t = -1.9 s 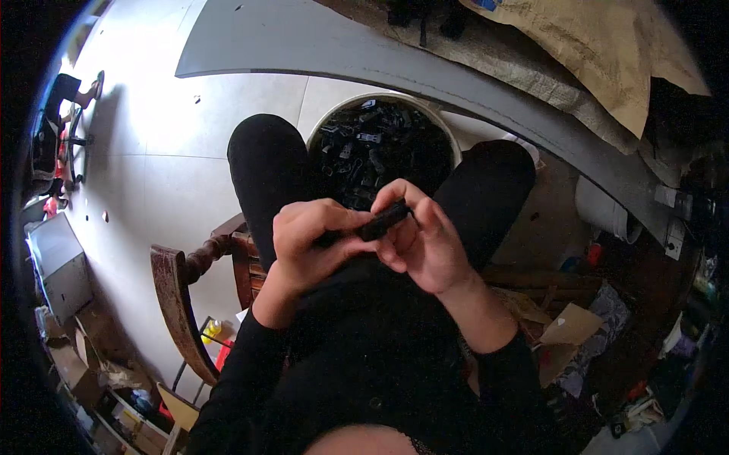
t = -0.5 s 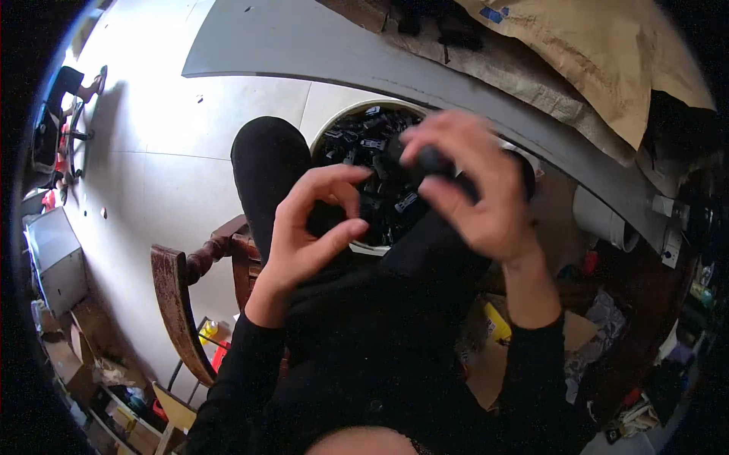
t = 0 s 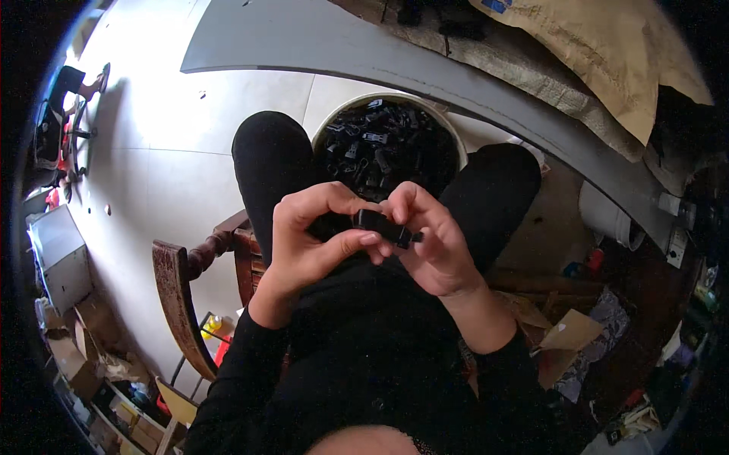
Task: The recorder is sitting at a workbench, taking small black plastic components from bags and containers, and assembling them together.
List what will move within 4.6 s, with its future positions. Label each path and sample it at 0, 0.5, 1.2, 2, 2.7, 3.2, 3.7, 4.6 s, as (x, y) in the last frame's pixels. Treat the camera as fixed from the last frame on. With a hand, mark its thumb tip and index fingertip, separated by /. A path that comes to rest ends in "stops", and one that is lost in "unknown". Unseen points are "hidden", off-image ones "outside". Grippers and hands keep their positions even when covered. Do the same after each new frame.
black plastic component: (385, 227) (383, 228) (379, 287) hidden hidden hidden hidden hidden
black plastic component: (460, 28) (460, 28) (460, 28) (455, 26) (398, 223) (399, 229) (394, 231) hidden
left hand: (376, 237)/(369, 214) (380, 240)/(377, 222) (371, 295)/(370, 266) (385, 204)/(393, 177) (378, 229)/(379, 206) (394, 241)/(391, 219) (385, 258)/(380, 227) (347, 236)/(343, 219)
right hand: (433, 238)/(387, 204) (398, 221)/(397, 218) (385, 296)/(377, 286) (437, 49)/(461, 50) (457, 236)/(418, 202) (411, 225)/(415, 220) (417, 204)/(384, 220) (372, 123)/(386, 109)

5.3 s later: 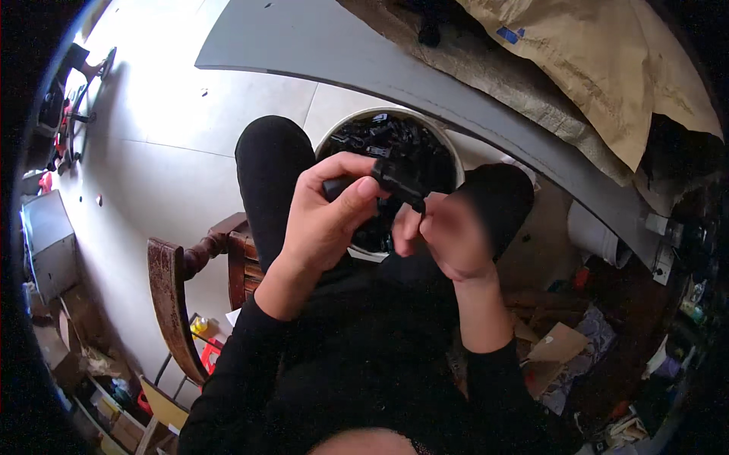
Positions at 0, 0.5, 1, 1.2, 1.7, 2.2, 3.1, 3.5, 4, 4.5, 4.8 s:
black plastic component: (399, 182) (400, 228) (414, 246) (401, 247) (387, 262) hidden hidden hidden hidden hidden hidden
black plastic component: (428, 32) (428, 32) (428, 32) (428, 32) (428, 32) (443, 51) (393, 220) (394, 240) (385, 273) (389, 266) hidden
left hand: (371, 184)/(382, 162) (397, 248)/(398, 217) (396, 268)/(395, 229) (393, 281)/(383, 236) (382, 279)/(385, 251) (348, 204)/(354, 205) (386, 232)/(404, 196) (383, 253)/(396, 210) (382, 294)/(376, 258) (383, 295)/(381, 264) (360, 220)/(368, 224)
right hand: (450, 211)/(415, 214) (408, 240)/(411, 224) (437, 212)/(400, 223) (436, 233)/(406, 228) (394, 272)/(383, 261) (441, 51)/(449, 36) (398, 235)/(389, 210) (415, 213)/(389, 213) (400, 264)/(383, 254) (396, 267)/(396, 250) (466, 44)/(487, 64)

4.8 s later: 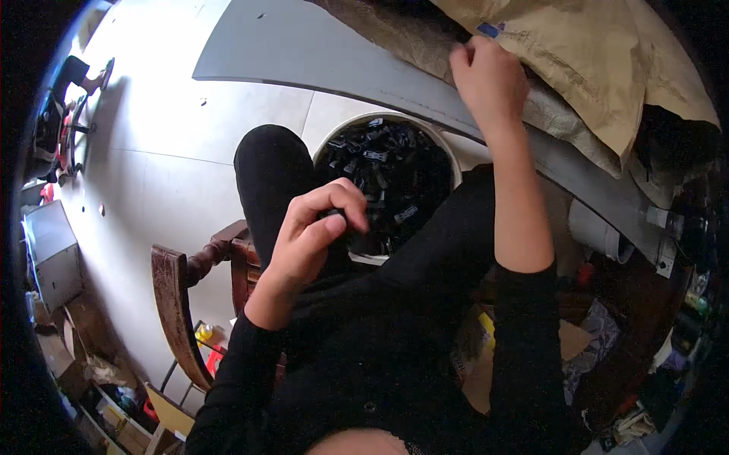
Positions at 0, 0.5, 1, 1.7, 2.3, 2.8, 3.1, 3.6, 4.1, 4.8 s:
black plastic component: (465, 41) (396, 189) (400, 218) (393, 241) (378, 293) hidden hidden hidden hidden hidden
black plastic component: hidden hidden hidden hidden hidden hidden (421, 16) (383, 222) (390, 234) (386, 264)
left hand: (350, 225)/(360, 229) (378, 195)/(384, 175) (393, 234)/(399, 204) (382, 261)/(372, 225) (369, 306)/(376, 281) (378, 209)/(389, 176) (336, 183)/(339, 160) (366, 223)/(367, 193) (385, 247)/(379, 230) (382, 288)/(366, 257)
right hand: (450, 46)/(472, 64) (434, 222)/(406, 214) (396, 228)/(410, 215) (455, 215)/(394, 227) (380, 309)/(362, 281) (396, 29)/(394, 13) (414, 29)/(428, 13) (406, 232)/(399, 223) (402, 225)/(398, 220) (400, 243)/(392, 242)

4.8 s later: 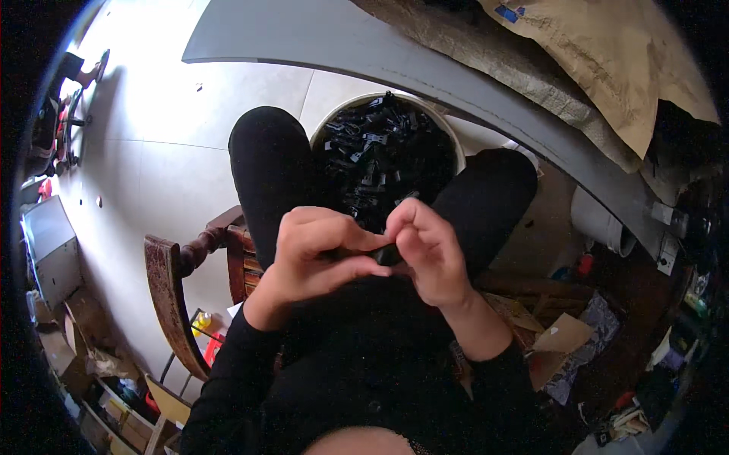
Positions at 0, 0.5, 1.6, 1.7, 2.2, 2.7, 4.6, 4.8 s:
black plastic component: (388, 254) (371, 253) hidden hidden hidden hidden hidden hidden
black plastic component: hidden hidden (492, 30) (477, 53) (409, 137) (392, 164) (376, 263) (381, 261)
left hand: (384, 279)/(368, 245) (366, 269)/(363, 242) (371, 161)/(376, 138) (385, 152)/(387, 119) (384, 146)/(382, 132) (368, 154)/(362, 149) (365, 290)/(363, 262) (362, 269)/(368, 250)
right hand: (404, 231)/(396, 230) (373, 256)/(372, 241) (510, 28)/(492, 17) (506, 48)/(486, 32) (461, 152)/(452, 106) (444, 81)/(447, 63) (366, 283)/(372, 253) (402, 270)/(413, 224)

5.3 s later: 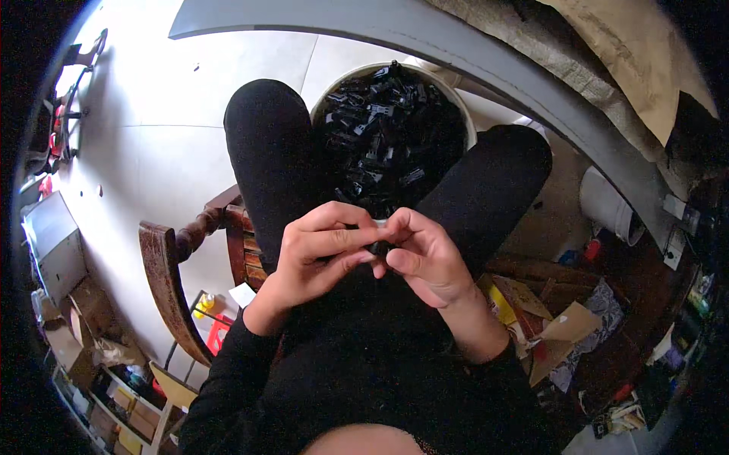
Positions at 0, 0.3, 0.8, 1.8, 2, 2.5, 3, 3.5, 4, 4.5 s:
black plastic component: (380, 247) (376, 269) hidden hidden hidden hidden hidden hidden hidden hidden
black plastic component: hidden hidden (402, 215) (381, 249) (373, 234) (370, 219) (391, 242) (374, 284) hidden hidden
black plastic component: outside outside outside outside outside outside outside outside outside (425, 64)
left hand: (369, 262)/(382, 233) (366, 276)/(375, 254) (346, 224)/(356, 192) (375, 268)/(386, 239) (376, 259)/(385, 228) (374, 233)/(380, 204) (382, 253)/(386, 218) (369, 290)/(378, 269) (382, 189)/(392, 163) (384, 164)/(383, 126)
right hand: (392, 253)/(389, 234) (383, 261)/(383, 255) (389, 213)/(390, 199) (395, 275)/(399, 244) (380, 261)/(382, 241) (379, 218)/(379, 212) (407, 212)/(384, 217) (380, 292)/(374, 291) (466, 106)/(457, 95) (458, 77)/(449, 44)

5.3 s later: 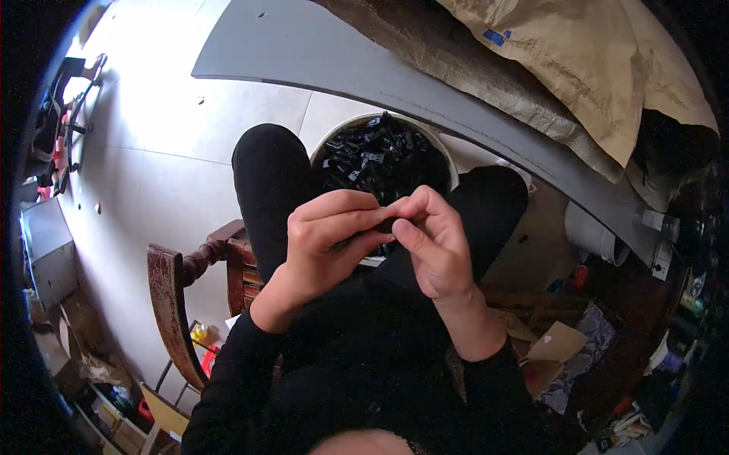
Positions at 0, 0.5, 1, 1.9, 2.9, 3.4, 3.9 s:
black plastic component: (387, 225) (390, 228) (393, 238) (367, 259) hidden hidden hidden
black plastic component: hidden hidden hidden hidden (498, 37) (407, 189) (386, 247)
brown paper sack: (555, 65) (555, 65) (555, 65) (555, 65) (549, 16) (545, 44) (545, 44)
left hand: (384, 235)/(388, 209) (389, 240)/(390, 216) (388, 267)/(382, 233) (371, 283)/(365, 256) (346, 218)/(354, 218) (396, 199)/(390, 171) (386, 265)/(388, 230)
right hand: (394, 226)/(397, 218) (400, 220)/(405, 221) (430, 218)/(393, 232) (384, 245)/(384, 224) (514, 18)/(499, 15) (448, 166)/(420, 143) (409, 235)/(387, 224)

